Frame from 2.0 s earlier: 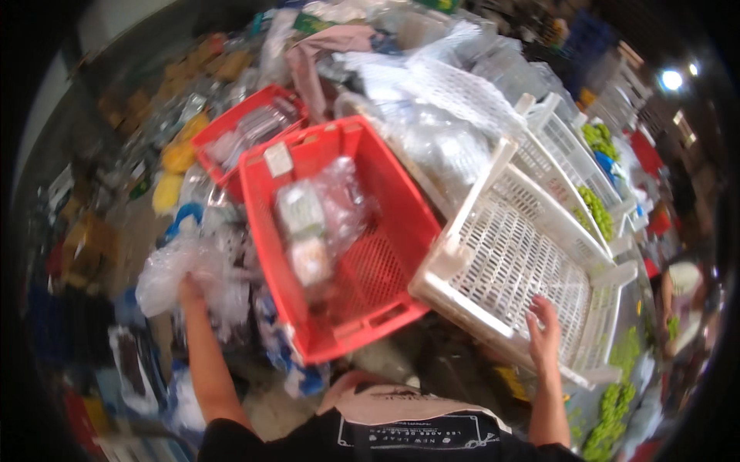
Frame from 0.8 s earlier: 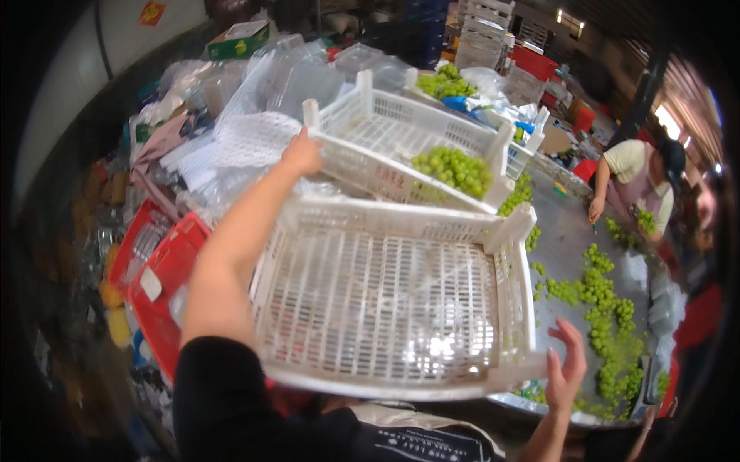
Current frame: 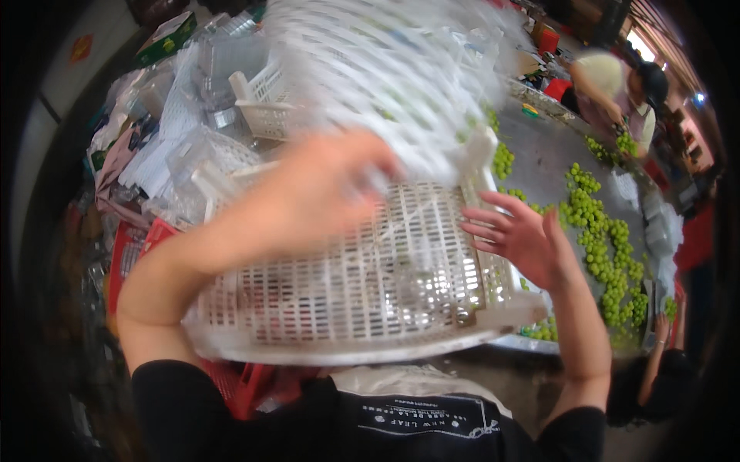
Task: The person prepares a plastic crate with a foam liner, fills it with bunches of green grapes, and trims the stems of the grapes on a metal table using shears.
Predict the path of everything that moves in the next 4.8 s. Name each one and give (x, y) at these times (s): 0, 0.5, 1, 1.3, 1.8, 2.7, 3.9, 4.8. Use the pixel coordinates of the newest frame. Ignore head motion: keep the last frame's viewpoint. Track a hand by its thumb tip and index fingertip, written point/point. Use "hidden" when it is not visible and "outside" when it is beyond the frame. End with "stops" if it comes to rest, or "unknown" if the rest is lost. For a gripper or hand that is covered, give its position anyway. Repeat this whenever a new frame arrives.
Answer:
white foam mesh liner: (387, 81) (508, 162) (575, 198) (469, 222) (362, 284) (349, 239) (354, 262) (386, 218)
left hand: (372, 194)/(385, 173) (342, 147)/(317, 112) (347, 88)/(363, 100) (213, 127)/(274, 95) (290, 206)/(305, 194) (294, 280)/(308, 250) (321, 303)/(332, 253) (427, 27)/(428, 32)
right hand: (540, 206)/(489, 194) (540, 208)/(510, 177) (544, 229)/(525, 200) (478, 256)/(418, 238) (445, 266)/(397, 272) (455, 211)/(461, 201) (439, 277)/(423, 234) (441, 280)/(419, 239)

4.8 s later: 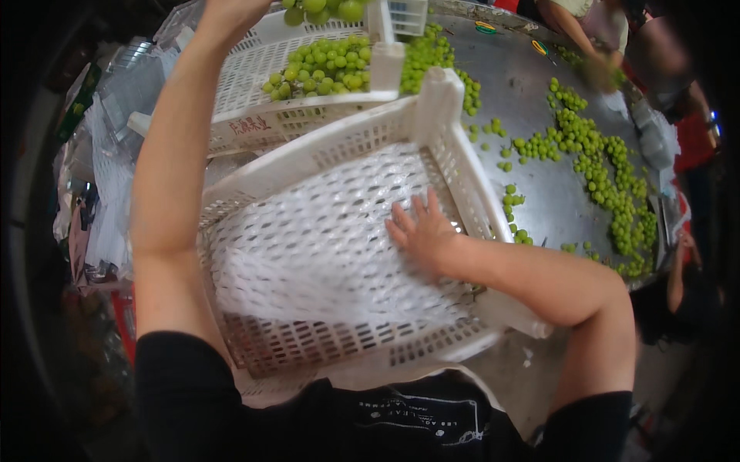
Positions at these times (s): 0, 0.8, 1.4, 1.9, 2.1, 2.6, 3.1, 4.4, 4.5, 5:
small bunch of green grapes: (324, 9) (356, 182) stops
bunch of green grapes: hidden (320, 82) (246, 98) (294, 226) stops
bunch of green grapes: hidden hidden (347, 81) (347, 81) (347, 81) (359, 81) (307, 42) (358, 235) stops
large bunch of green grapes: hidden hidden (326, 52) (326, 52) (326, 52) (326, 52) (326, 52) (326, 52) (326, 52) (298, 53)
left hand: outside (291, 89)/(295, 83) (210, 76)/(213, 79) (298, 165)/(305, 144) (321, 68)/(320, 58) (361, 90)/(361, 83) (286, 30)/(288, 27) (353, 86)/(357, 40) (361, 79)/(366, 37) (341, 20)/(341, 22)
right hand: (429, 266)/(392, 224) (424, 263)/(395, 224) (425, 267)/(391, 222) (424, 274)/(395, 221) (417, 269)/(391, 225) (415, 258)/(395, 224) (417, 260)/(392, 223) (418, 303)/(402, 286) (416, 302)/(399, 285) (421, 306)/(390, 285)

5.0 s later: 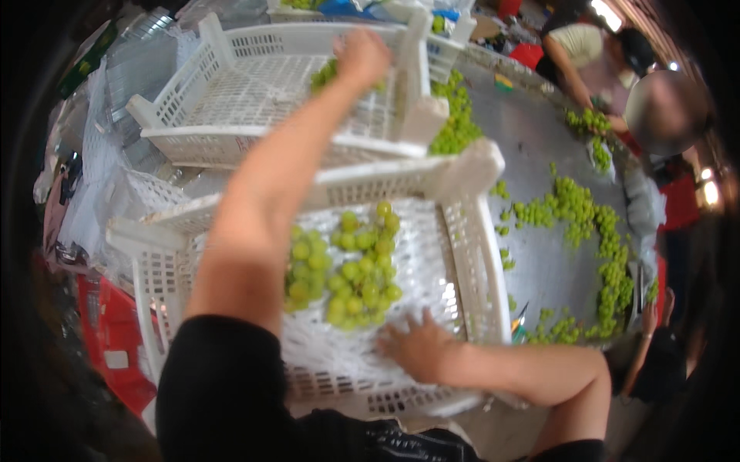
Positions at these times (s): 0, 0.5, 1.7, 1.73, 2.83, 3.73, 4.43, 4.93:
white plastic crate: (330, 289) (330, 289) (335, 274) (329, 276) (313, 282) (313, 282) (313, 282) (311, 295)
white plastic crate: (289, 92) (289, 92) (298, 87) (285, 86) (286, 2) hidden (103, 350) (101, 393)
large bunch of green grapes: (341, 79) (327, 412) (322, 353) stops
left hand: (387, 53)/(386, 54) (488, 62)/(475, 66) (263, 108)/(275, 109) (256, 111)/(268, 111) (142, 66)/(155, 51) unknown
right hand: (413, 361)/(384, 337) (332, 403)/(309, 374) (490, 295)/(498, 250) (484, 296)/(488, 251) (499, 180)/(495, 154) unknown

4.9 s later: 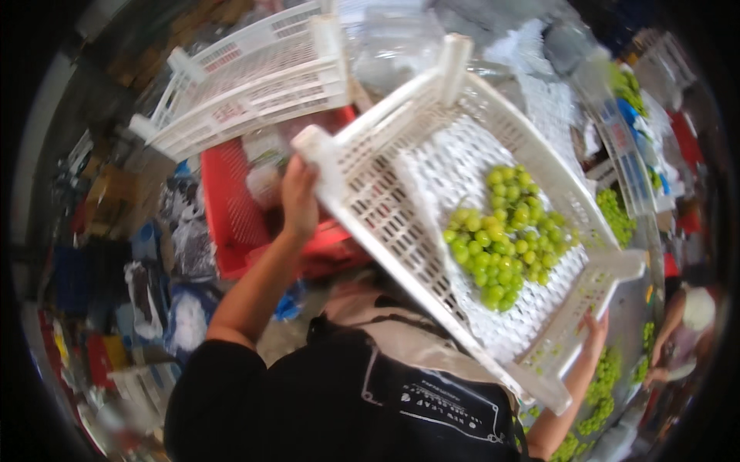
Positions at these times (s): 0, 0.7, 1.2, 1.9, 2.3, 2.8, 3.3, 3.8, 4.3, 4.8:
white plastic crate: (474, 225) (491, 204) (488, 219) (388, 263) (388, 263) hidden hidden hidden hidden hidden
white plastic crate: (249, 83) (249, 83) (249, 83) (175, 180) (173, 199) (169, 256) (154, 391) outside outside (153, 459)
left hand: (308, 168)/(313, 152) (347, 86)/(350, 87) (358, 117)/(345, 106) (153, 198)/(176, 195) (175, 211)/(183, 204) (187, 287)/(185, 277) (194, 415)/(188, 407) outside/(240, 459) outside (179, 461)/(179, 458)
right hand: (588, 315)/(598, 295) (581, 313)/(599, 290) (593, 289)/(592, 274) (510, 416)/(534, 388) (294, 185)/(308, 164) (233, 212)/(240, 182) (175, 340)/(160, 311) (186, 411)/(180, 405) (174, 438)/(172, 433) (147, 435)/(146, 431)

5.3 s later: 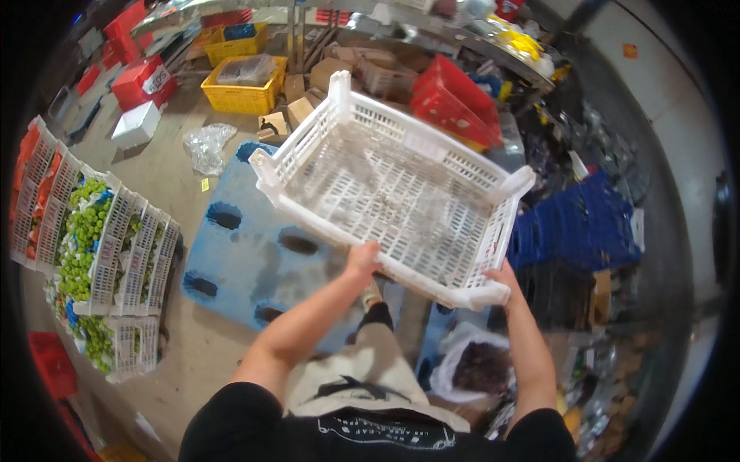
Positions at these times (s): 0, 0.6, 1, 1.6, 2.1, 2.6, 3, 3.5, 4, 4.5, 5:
white plastic crate: (393, 196) (381, 180) (379, 178) (380, 180) (395, 179) (389, 167) (385, 166) (383, 165) (381, 171) (382, 169) (397, 162)
left hand: (377, 242)/(378, 240) (376, 212)/(367, 217) (300, 167)/(288, 164) (305, 167)/(295, 164) (299, 183)/(272, 172) (301, 444)/(294, 439) (330, 365)/(328, 364) (330, 359)/(325, 358) (313, 150)/(293, 143) (312, 157)/(292, 153) (296, 237)/(288, 236)
right hand: (486, 271)/(491, 244) (474, 212)/(469, 195) (480, 214)/(475, 198) (478, 216)/(473, 200) (478, 206)/(480, 195) (402, 192)/(412, 192) (397, 189)/(406, 189) (408, 190)/(409, 181) (479, 211)/(475, 210) stops

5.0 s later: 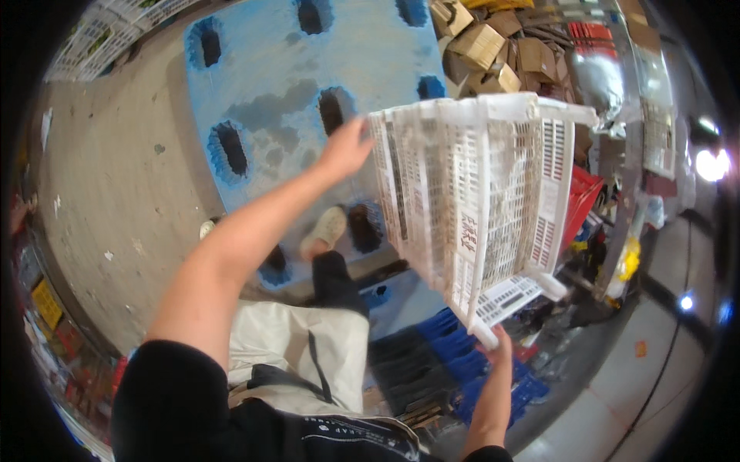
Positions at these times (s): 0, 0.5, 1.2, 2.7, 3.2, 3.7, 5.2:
white plastic crate: (509, 208) (511, 202) (517, 211) (507, 174) (507, 174) (507, 174) hidden
left hand: (374, 138)/(367, 123) (224, 290)/(222, 286) (364, 253)/(356, 224) (83, 264)/(81, 258) (76, 244)/(80, 231) (50, 117)/(54, 116) unknown
right hand: (492, 328)/(489, 322) (495, 198)/(493, 199) (502, 209)/(513, 201) unknown

